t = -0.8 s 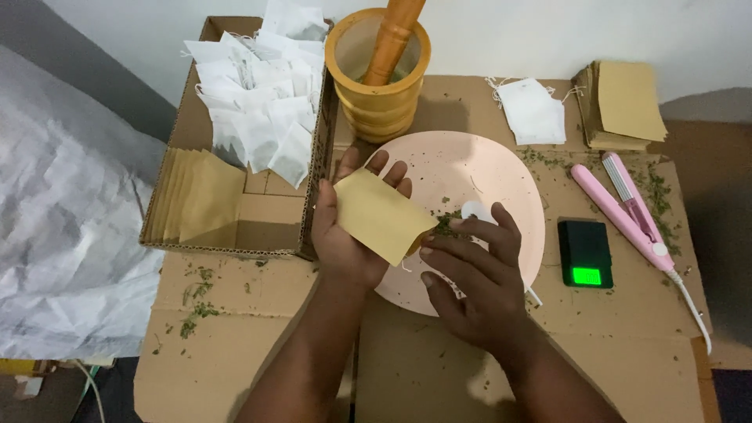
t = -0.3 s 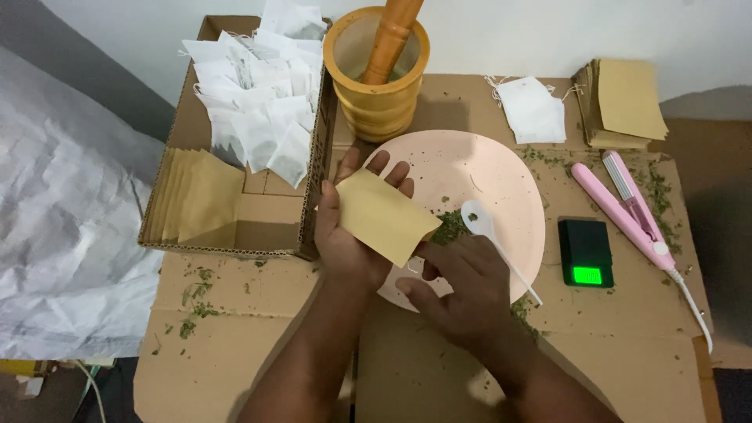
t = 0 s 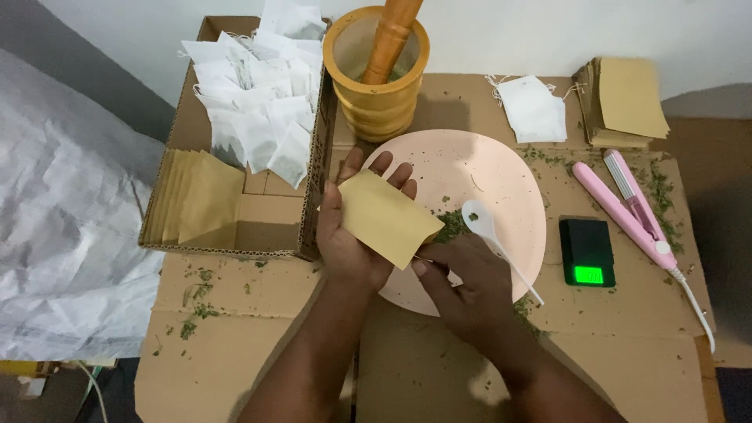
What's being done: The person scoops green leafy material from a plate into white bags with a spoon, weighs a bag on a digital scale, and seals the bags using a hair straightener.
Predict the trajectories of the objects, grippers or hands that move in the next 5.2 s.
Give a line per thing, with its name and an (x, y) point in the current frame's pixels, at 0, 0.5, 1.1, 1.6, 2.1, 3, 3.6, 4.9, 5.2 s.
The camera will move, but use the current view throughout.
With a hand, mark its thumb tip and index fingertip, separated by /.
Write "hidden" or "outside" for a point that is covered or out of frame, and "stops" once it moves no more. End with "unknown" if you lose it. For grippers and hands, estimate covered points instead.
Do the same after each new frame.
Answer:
brown paper pouch: (389, 217) (390, 217) (385, 215) (396, 221) (411, 229) (390, 217) (394, 220) (401, 216) (422, 211)
left hand: (332, 186)/(361, 153) (328, 183)/(359, 150) (322, 182)/(354, 148) (335, 184)/(368, 153) (356, 188)/(385, 161) (328, 183)/(361, 151) (334, 183)/(367, 152) (340, 185)/(363, 150) (356, 190)/(377, 154)
right hand: (419, 263)/(416, 262) (448, 238)/(444, 233) (420, 253)/(418, 248) (439, 235)/(446, 241) (438, 241)/(448, 223) (413, 273)/(414, 255) (401, 281)/(421, 255) (470, 265)/(459, 226) (452, 250)/(492, 187)

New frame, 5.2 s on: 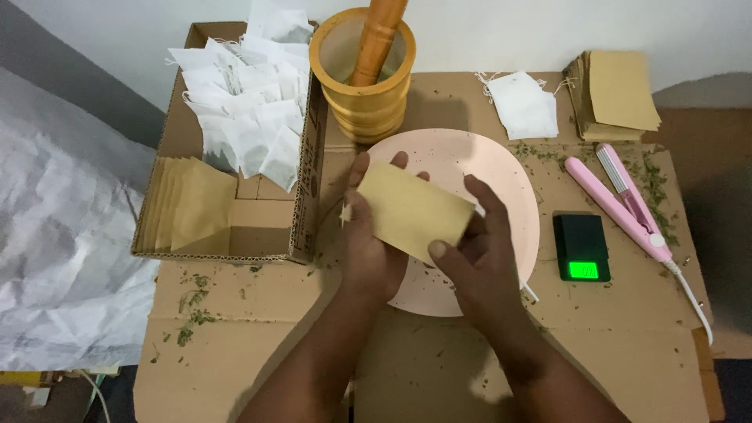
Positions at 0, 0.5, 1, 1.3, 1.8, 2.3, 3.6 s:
brown paper pouch: (411, 211) (460, 223) (450, 241) (439, 234) (437, 226) (433, 215) (438, 232)
pink hair straightener: (622, 208) (622, 208) (622, 208) (622, 208) (622, 208) (622, 208) (526, 243)
left hand: (344, 192)/(365, 156) (430, 222)/(406, 169) (437, 220)/(436, 222) (412, 206)/(418, 219) (423, 203)/(424, 212) (407, 208)/(409, 214) (421, 224)/(412, 236)
right hand: (442, 249)/(481, 185) (480, 228)/(518, 164) (455, 235)/(484, 187) (463, 222)/(483, 188) (465, 219)/(486, 188) (501, 210)/(523, 177) (520, 273)/(523, 210)

